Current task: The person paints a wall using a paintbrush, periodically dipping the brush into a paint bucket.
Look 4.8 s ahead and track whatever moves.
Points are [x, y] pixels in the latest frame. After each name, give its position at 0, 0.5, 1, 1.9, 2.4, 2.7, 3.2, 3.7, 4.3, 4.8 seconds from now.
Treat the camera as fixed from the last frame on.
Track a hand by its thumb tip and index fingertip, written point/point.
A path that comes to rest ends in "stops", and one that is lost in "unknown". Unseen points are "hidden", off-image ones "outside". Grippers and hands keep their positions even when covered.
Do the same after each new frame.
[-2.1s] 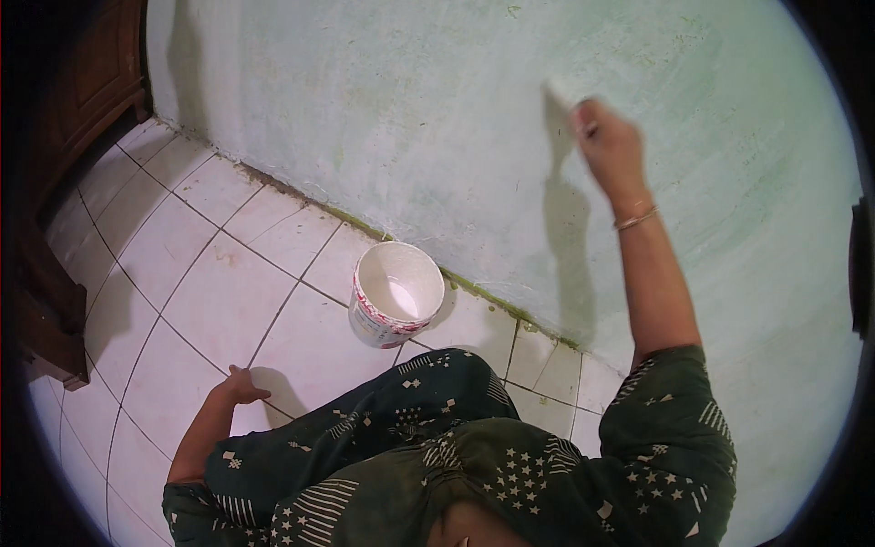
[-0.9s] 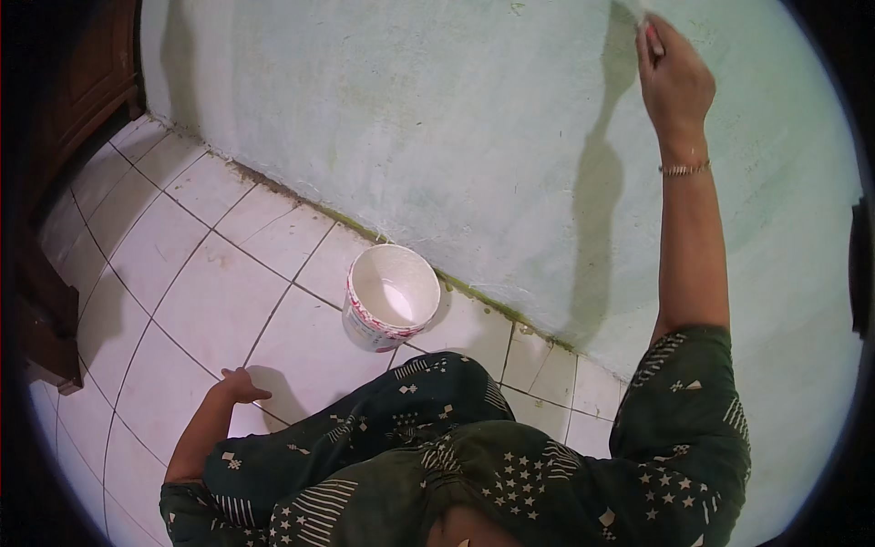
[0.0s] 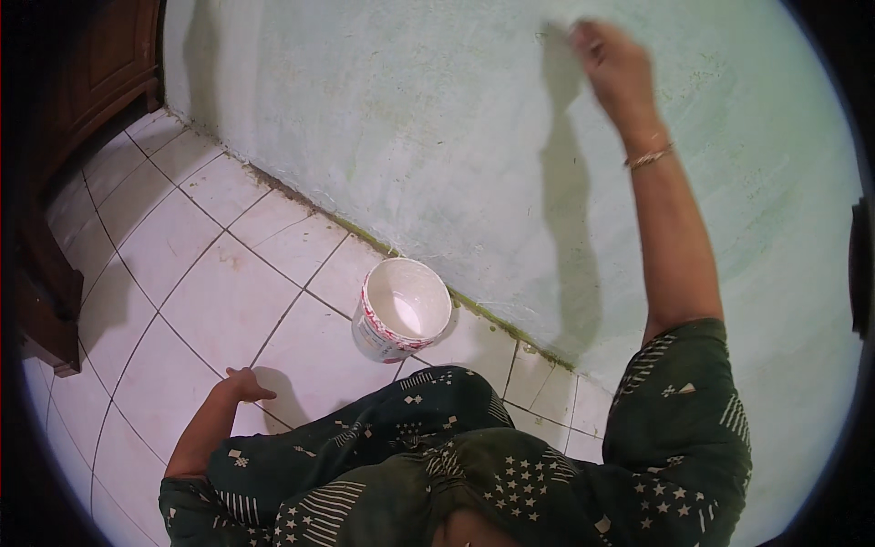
white paintbrush: [571, 30] [500, 118] outside [564, 112] [607, 190] [533, 276] [559, 284] [544, 312] [726, 202] [575, 303]
left hand: [273, 397]/[258, 383] [276, 395]/[253, 383] [278, 397]/[258, 384] [279, 398]/[251, 377] [273, 408]/[244, 375] [250, 416]/[226, 397] [221, 383]/[199, 378] [225, 383]/[209, 382] [231, 375]/[217, 376] [225, 371]/[216, 375]
right hand: [571, 38]/[578, 32] [476, 153]/[479, 147] outside [571, 117]/[575, 108] [586, 239]/[586, 223] [523, 315]/[522, 303] [589, 324]/[576, 310] [551, 333]/[546, 325] [697, 242]/[711, 217] [566, 332]/[575, 312]

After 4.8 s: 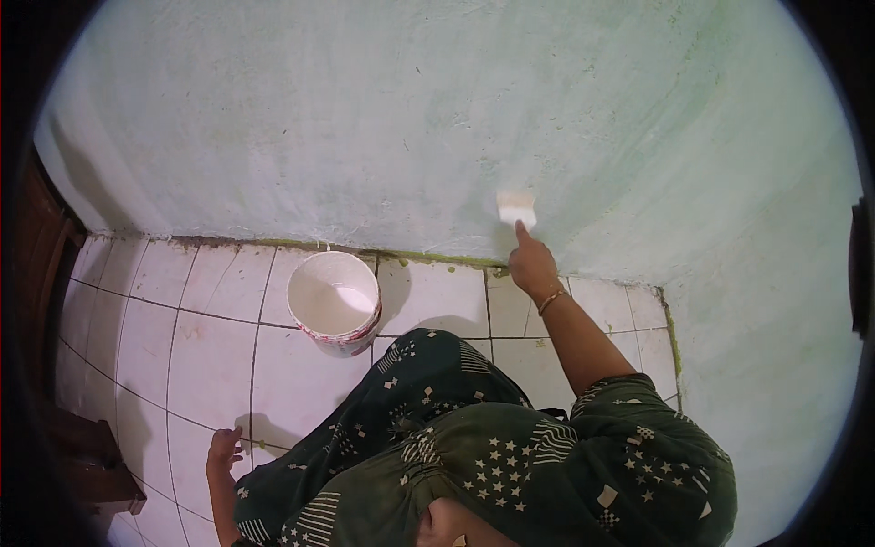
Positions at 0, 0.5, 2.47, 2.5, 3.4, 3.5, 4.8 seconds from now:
white paintbrush: [517, 213] [647, 30] [562, 186] [556, 190] [483, 258] [474, 261] [214, 300]
left hand: [240, 429]/[237, 435] [237, 425]/[228, 428] [220, 436]/[221, 444] [221, 437]/[222, 444] [233, 437]/[233, 444] [236, 432]/[234, 438] [241, 437]/[214, 442]
right hand: [520, 249]/[523, 222] [631, 77]/[639, 52] [556, 231]/[558, 215] [555, 235]/[558, 217] [490, 277]/[492, 264] [484, 271]/[486, 258] [245, 319]/[245, 305]

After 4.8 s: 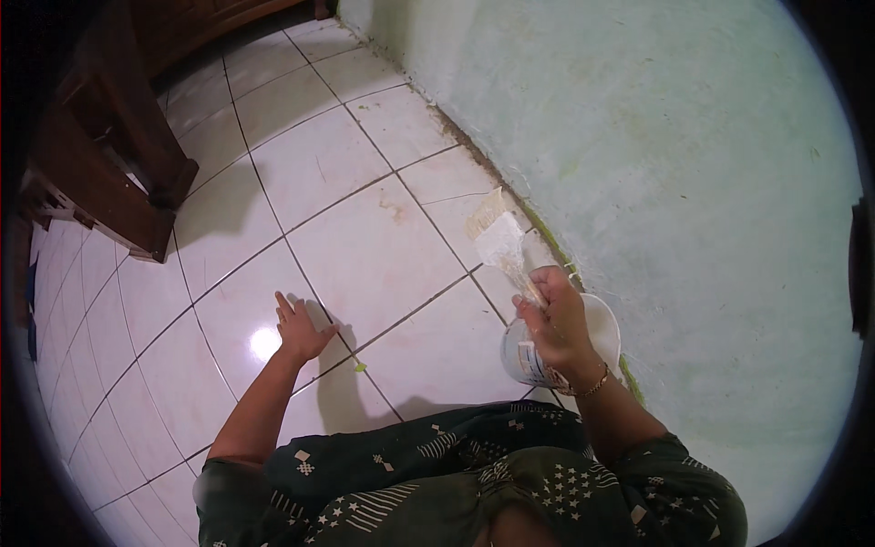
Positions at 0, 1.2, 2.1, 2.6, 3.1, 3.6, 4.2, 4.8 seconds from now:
white paintbrush: [502, 243] [628, 314] [576, 346] [578, 347] [596, 367] [600, 390] [618, 381] [452, 132]
left hand: [335, 332]/[297, 304] [309, 251]/[273, 240] [309, 248]/[270, 238] unknown
right hand: [520, 297]/[530, 284] [658, 323]/[654, 325] [574, 355]/[572, 350] [577, 359]/[577, 354] [603, 401]/[612, 400] [600, 425]/[607, 421] [602, 407]/[607, 410] [452, 157]/[462, 156]

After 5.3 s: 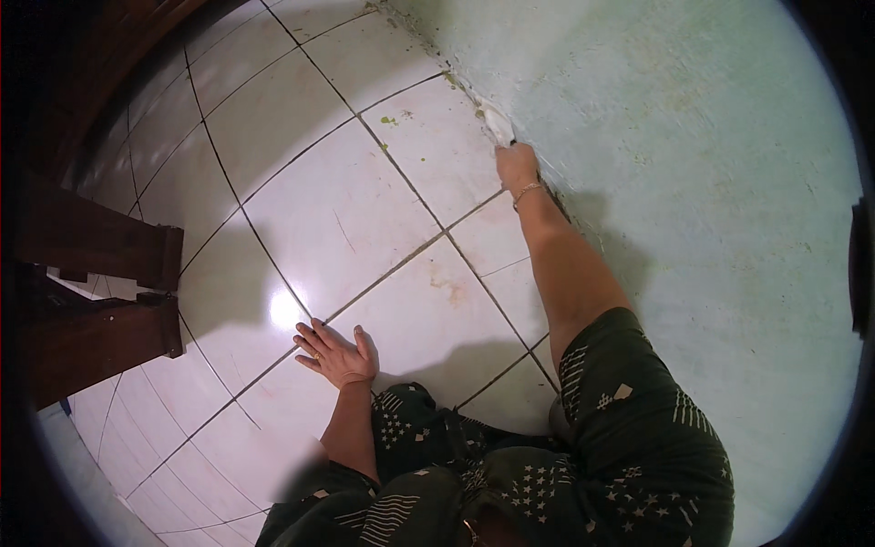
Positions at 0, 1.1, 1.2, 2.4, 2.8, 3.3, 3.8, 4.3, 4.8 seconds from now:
white paintbrush: [499, 127] [540, 171] [540, 166] [530, 161] [507, 138] [555, 206] [583, 236] [592, 204] [595, 217]
right hand: [503, 148]/[511, 158] [532, 191]/[533, 200] [531, 187]/[532, 195] [523, 187]/[532, 191] [510, 159]/[513, 173] [555, 229]/[552, 242] [578, 257]/[579, 267] [605, 216]/[606, 205] [610, 274]/[607, 248]

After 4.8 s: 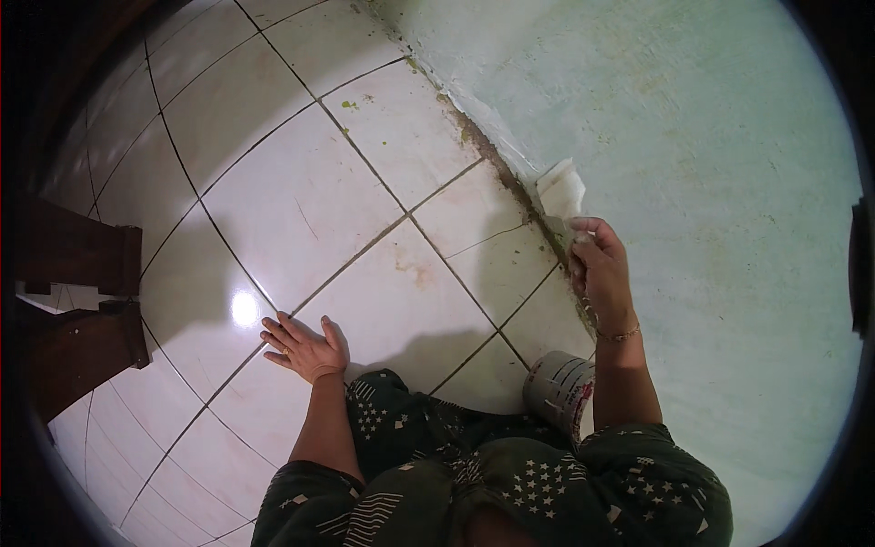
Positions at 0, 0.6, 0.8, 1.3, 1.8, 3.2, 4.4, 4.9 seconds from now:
white paintbrush: [562, 196] [553, 195] [548, 199] [536, 189] [521, 186] [521, 138] [460, 100] [476, 58]
right hand: [578, 250]/[575, 225] [558, 239]/[558, 223] [550, 240]/[549, 230] [553, 226]/[550, 220] [532, 191]/[532, 182] [525, 145]/[528, 140] [465, 96]/[473, 93] [478, 70]/[480, 66]

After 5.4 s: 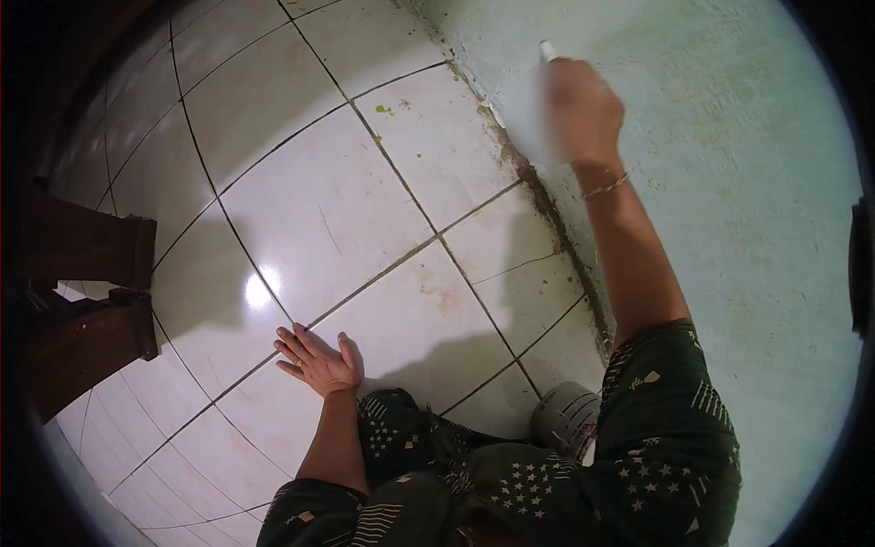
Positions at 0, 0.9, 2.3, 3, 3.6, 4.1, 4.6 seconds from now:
white paintbrush: [548, 53] [530, 102] [583, 120] [609, 187] [608, 251] [590, 229] [601, 239]
right hand: [545, 79]/[548, 74] [529, 103]/[530, 100] [595, 136]/[592, 130] [616, 211]/[615, 202] [611, 263]/[613, 253] [592, 239]/[597, 229] [607, 252]/[608, 243]

